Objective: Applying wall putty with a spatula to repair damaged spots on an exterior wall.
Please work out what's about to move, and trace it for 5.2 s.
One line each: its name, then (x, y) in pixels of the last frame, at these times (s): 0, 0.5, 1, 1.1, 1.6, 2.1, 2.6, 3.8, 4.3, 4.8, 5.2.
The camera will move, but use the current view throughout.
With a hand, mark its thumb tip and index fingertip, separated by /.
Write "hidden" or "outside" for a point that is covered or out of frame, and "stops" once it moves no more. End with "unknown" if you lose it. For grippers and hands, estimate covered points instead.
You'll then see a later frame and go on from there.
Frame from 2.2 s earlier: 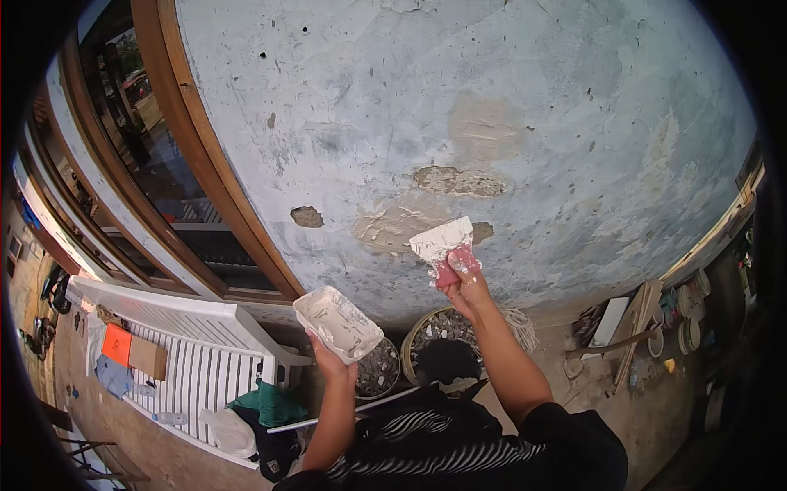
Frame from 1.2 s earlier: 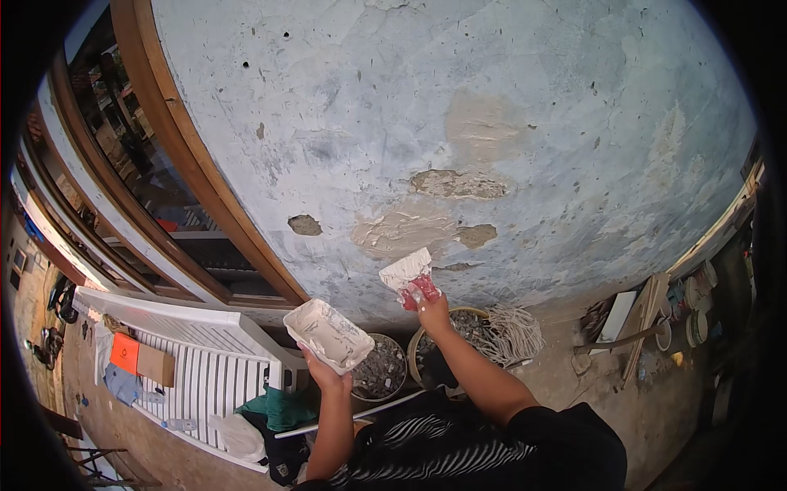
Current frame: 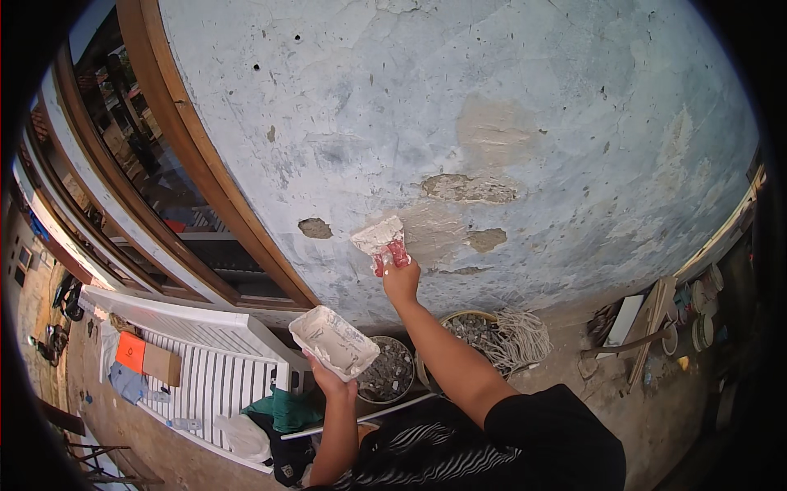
red putty spatula: (382, 243) (415, 281) (431, 269) (436, 281) (434, 246) (395, 256) (459, 271) (416, 247) (429, 280) (455, 267) (412, 266)
right hand: (385, 254)/(386, 257) (415, 293)/(415, 294) (433, 280)/(436, 283) (439, 293)/(442, 294) (436, 252)/(437, 257) (398, 269)/(399, 268) (462, 282)/(465, 284) (420, 259)/(423, 257) (434, 290)/(436, 284) (460, 276)/(463, 273) (417, 276)/(420, 270)

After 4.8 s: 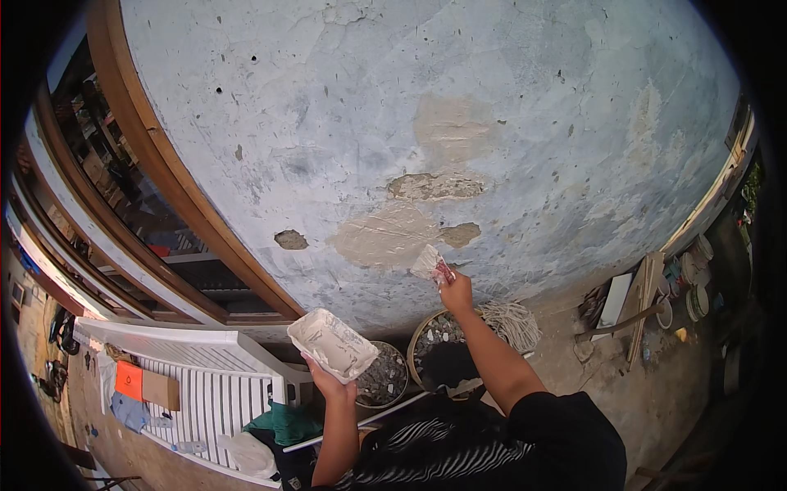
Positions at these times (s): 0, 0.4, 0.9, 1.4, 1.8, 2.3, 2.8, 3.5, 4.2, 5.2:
red putty spatula: (432, 266) (388, 270) (421, 271) (424, 266) (338, 249) (455, 264) (428, 234) (438, 259) (439, 226) (455, 144)
rectangular plastic tub of putty: (332, 348) (332, 348) (332, 348) (334, 346) (336, 344) (337, 341) (342, 340) (348, 338) hidden hidden
right hand: (438, 274)/(441, 271) (394, 278)/(397, 272) (424, 280)/(425, 275) (429, 277)/(430, 274) (350, 257)/(351, 251) (455, 274)/(458, 277) (432, 244)/(434, 242) (444, 271)/(444, 273) (449, 230)/(441, 229) (483, 145)/(462, 141)

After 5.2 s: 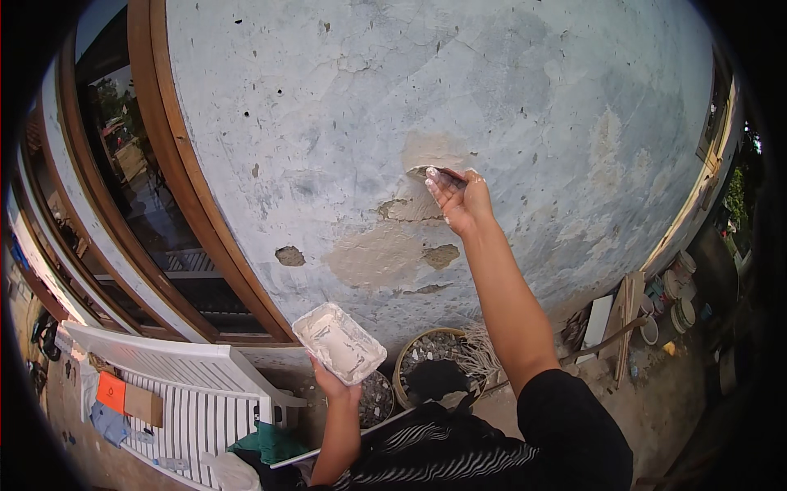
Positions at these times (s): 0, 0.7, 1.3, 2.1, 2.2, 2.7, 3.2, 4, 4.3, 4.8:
red putty spatula: (438, 173) (449, 209) (444, 213) (465, 249) (460, 233) (392, 212) (453, 245) (465, 263) (443, 269) (430, 255)
rectangular plastic tub of putty: hidden (339, 341) (340, 343) (340, 346) (343, 345) (338, 345) (342, 342) (347, 338) (355, 333) (344, 341)
right hand: (461, 173)/(444, 170) (452, 215)/(447, 212) (446, 217)/(441, 221) (468, 255)/(463, 255) (462, 241)/(456, 241) (398, 221)/(403, 230) (457, 249)/(459, 255) (470, 267)/(467, 270) (449, 278)/(446, 284) (435, 260)/(439, 268)

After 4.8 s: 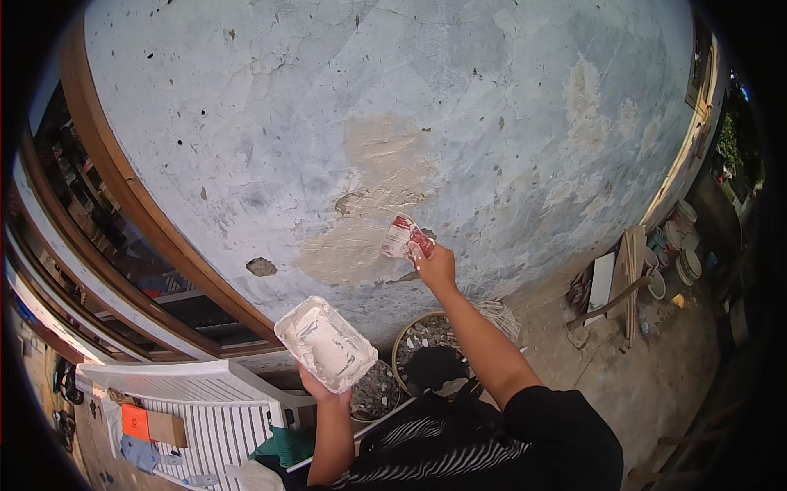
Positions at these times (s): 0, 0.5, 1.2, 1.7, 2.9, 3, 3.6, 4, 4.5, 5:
red putty spatula: (407, 241) (413, 242) (415, 233) (418, 232) (364, 292) (365, 294) (368, 327) (386, 311) (370, 314) (399, 245)
rectangular plastic tub of putty: (326, 344) (336, 339) (333, 340) (331, 340) (375, 347) (375, 347) (368, 339) (356, 333) (339, 324) (340, 331)
right hand: (413, 246)/(419, 253) (416, 252)/(419, 258) (419, 239)/(424, 246) (424, 240)/(425, 243) (377, 304)/(373, 296) (378, 304)/(373, 297) (381, 335)/(372, 325) (397, 311)/(390, 304) (381, 319)/(376, 307) (412, 255)/(404, 250)

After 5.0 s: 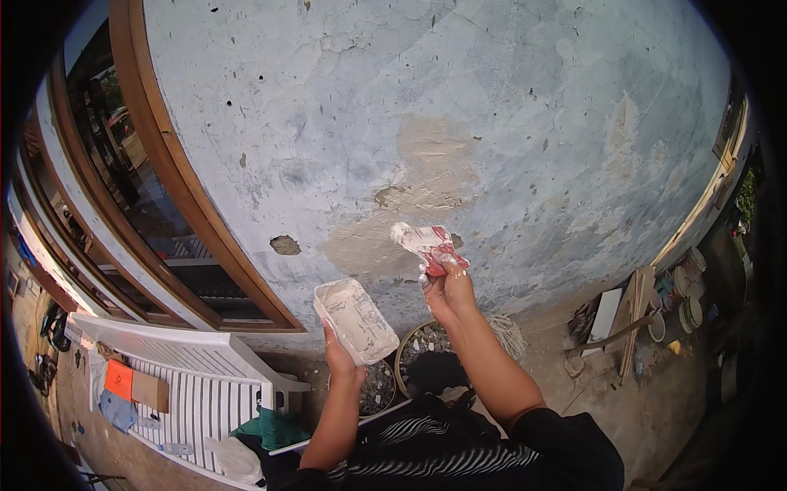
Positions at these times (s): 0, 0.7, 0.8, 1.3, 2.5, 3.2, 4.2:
red putty spatula: (429, 245) (405, 215) (406, 206) (426, 221) (396, 202) (397, 203) (427, 199)
rectangular plastic tub of putty: (355, 322) (348, 323) (347, 323) (344, 324) (344, 330) hidden (341, 332)
right hand: (440, 258)/(434, 251) (416, 213)/(411, 211) (419, 204)/(414, 202) (434, 229)/(430, 223) (406, 203)/(401, 202) (405, 203)/(402, 201) (424, 210)/(420, 204)

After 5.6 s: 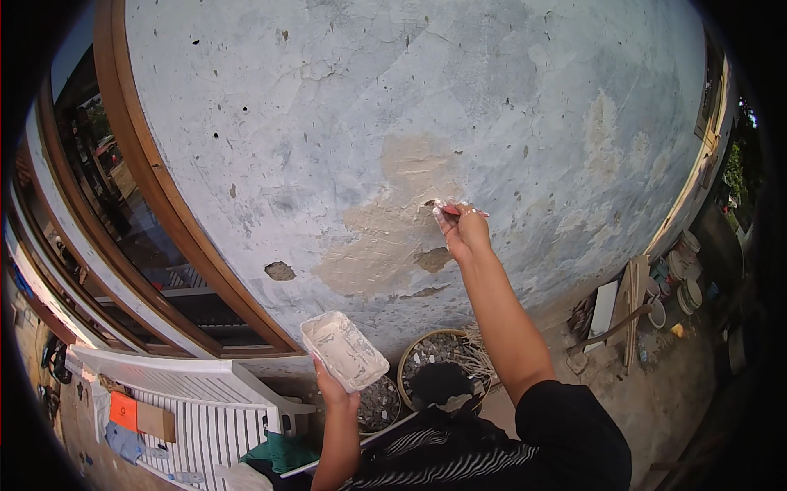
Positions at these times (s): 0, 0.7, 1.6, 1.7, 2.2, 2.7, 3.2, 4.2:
red putty spatula: (453, 209) (473, 184) (447, 249) (431, 247) (440, 236) (405, 218) (415, 243) (415, 219)
right hand: (455, 204)/(452, 203) (480, 192)/(474, 186) (448, 250)/(444, 243) (430, 247)/(427, 241) (441, 242)/(435, 233) (405, 210)/(399, 211) (421, 241)/(417, 238) (415, 227)/(415, 219)

